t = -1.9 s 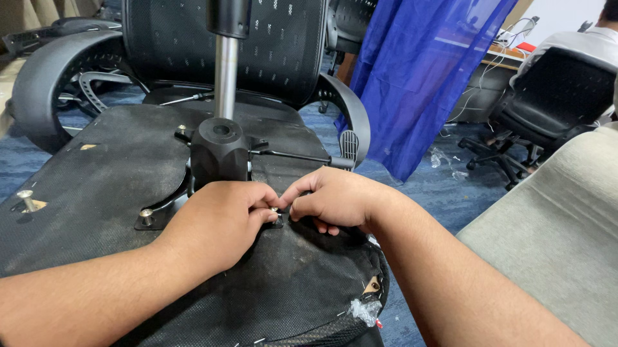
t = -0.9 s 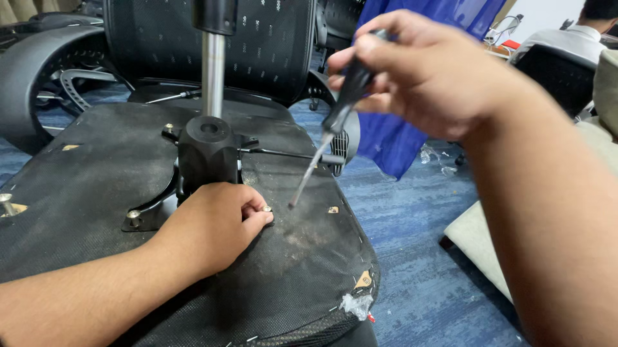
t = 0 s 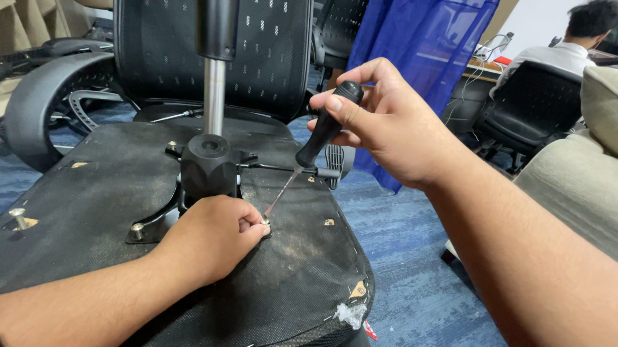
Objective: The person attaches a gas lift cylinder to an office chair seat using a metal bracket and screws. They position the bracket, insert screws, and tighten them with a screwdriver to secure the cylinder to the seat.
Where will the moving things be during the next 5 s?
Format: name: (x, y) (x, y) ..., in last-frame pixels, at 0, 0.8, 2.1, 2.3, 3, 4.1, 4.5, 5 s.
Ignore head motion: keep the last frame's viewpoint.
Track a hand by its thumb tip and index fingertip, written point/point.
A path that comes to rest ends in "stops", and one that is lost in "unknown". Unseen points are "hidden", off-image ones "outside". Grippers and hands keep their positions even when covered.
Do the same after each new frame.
black-handled screwdriver: (311, 149) (297, 148) (291, 150) (292, 151) (284, 152) (318, 142) (314, 152) (315, 149)
right hand: (336, 97)/(342, 85) (310, 86)/(300, 65) (311, 101)/(297, 62) (313, 103)/(303, 63) (301, 108)/(292, 63) (344, 95)/(348, 68) (333, 102)/(340, 82) (334, 102)/(340, 80)

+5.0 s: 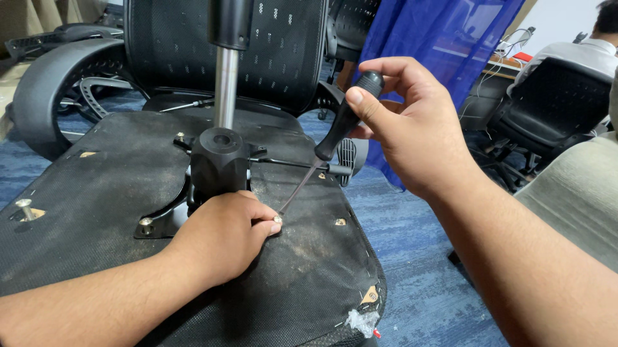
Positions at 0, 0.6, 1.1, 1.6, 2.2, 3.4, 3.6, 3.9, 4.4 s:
black-handled screwdriver: (329, 144) (329, 145) (329, 144) (329, 145) (318, 146) (307, 149) (304, 151) stops
right hand: (353, 94)/(359, 71) (352, 94)/(356, 73) (353, 93)/(357, 72) (353, 95)/(357, 73) (352, 85)/(343, 60) (337, 90)/(329, 58) (326, 93)/(333, 63) (335, 100)/(336, 67) (331, 96)/(337, 60)

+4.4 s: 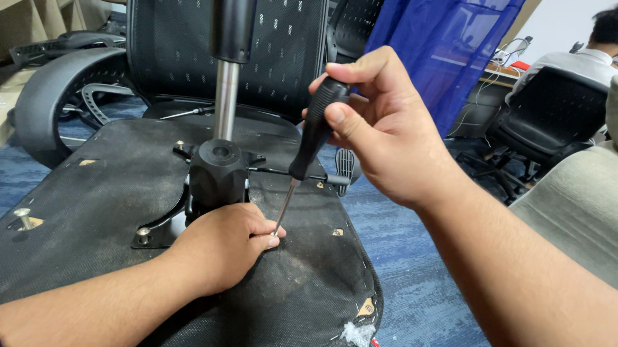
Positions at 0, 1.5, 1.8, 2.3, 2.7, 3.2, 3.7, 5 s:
black-handled screwdriver: (303, 161) (310, 160) (317, 163) (309, 161) (310, 162) (325, 157) (327, 160) (318, 161)
right hand: (331, 110)/(337, 76) (329, 117)/(331, 74) (338, 124)/(339, 82) (341, 120)/(329, 75) (346, 118)/(336, 74) (358, 109)/(356, 78) (355, 113)/(354, 88) (340, 118)/(334, 81)

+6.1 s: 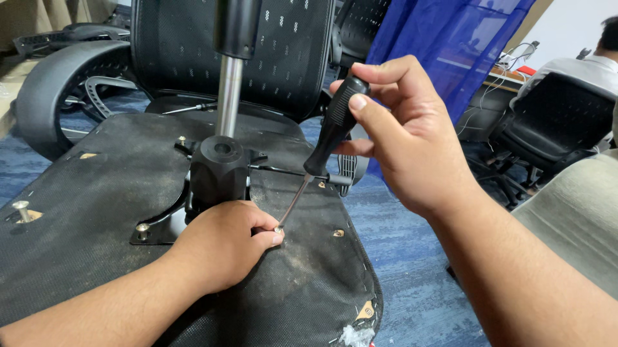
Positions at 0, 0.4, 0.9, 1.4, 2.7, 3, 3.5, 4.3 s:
black-handled screwdriver: (321, 157) (323, 161) (318, 164) (318, 161) (306, 156) (309, 157) (306, 160) (305, 161)
right hand: (355, 101)/(356, 75) (374, 110)/(369, 77) (352, 116)/(353, 78) (352, 114)/(350, 78) (334, 108)/(336, 67) (327, 107)/(338, 69) (338, 114)/(337, 76) (335, 116)/(332, 77)

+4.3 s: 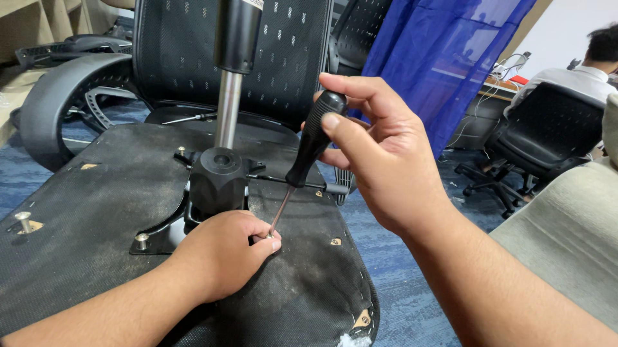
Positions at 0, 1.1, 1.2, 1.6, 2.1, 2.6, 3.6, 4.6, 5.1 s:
right hand: (330, 126)/(326, 88) (317, 126)/(323, 85) (327, 119)/(328, 88) (333, 124)/(330, 95) (325, 122)/(322, 88) (311, 119)/(321, 87) (334, 122)/(330, 101) (308, 126)/(317, 97) (317, 123)/(321, 98)

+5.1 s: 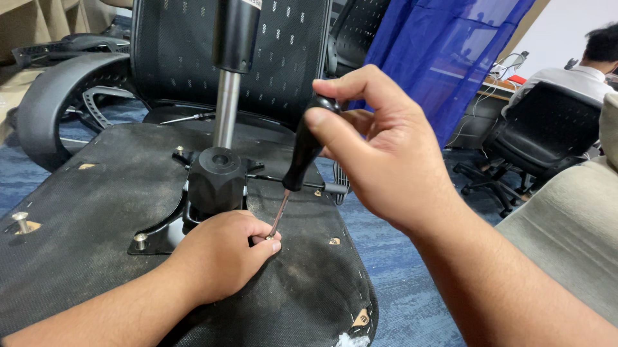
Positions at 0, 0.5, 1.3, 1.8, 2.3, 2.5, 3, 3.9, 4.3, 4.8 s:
black-handled screwdriver: (296, 173) (299, 172) (299, 172) (303, 175) (301, 172) (298, 173) (297, 174) (299, 174) (300, 175) (309, 181)
right hand: (316, 122)/(320, 97) (314, 118)/(313, 93) (326, 120)/(323, 99) (309, 121)/(320, 97) (321, 120)/(316, 98) (312, 120)/(311, 87) (307, 122)/(315, 98) (324, 121)/(322, 99) (320, 118)/(323, 103) (314, 121)/(305, 112)

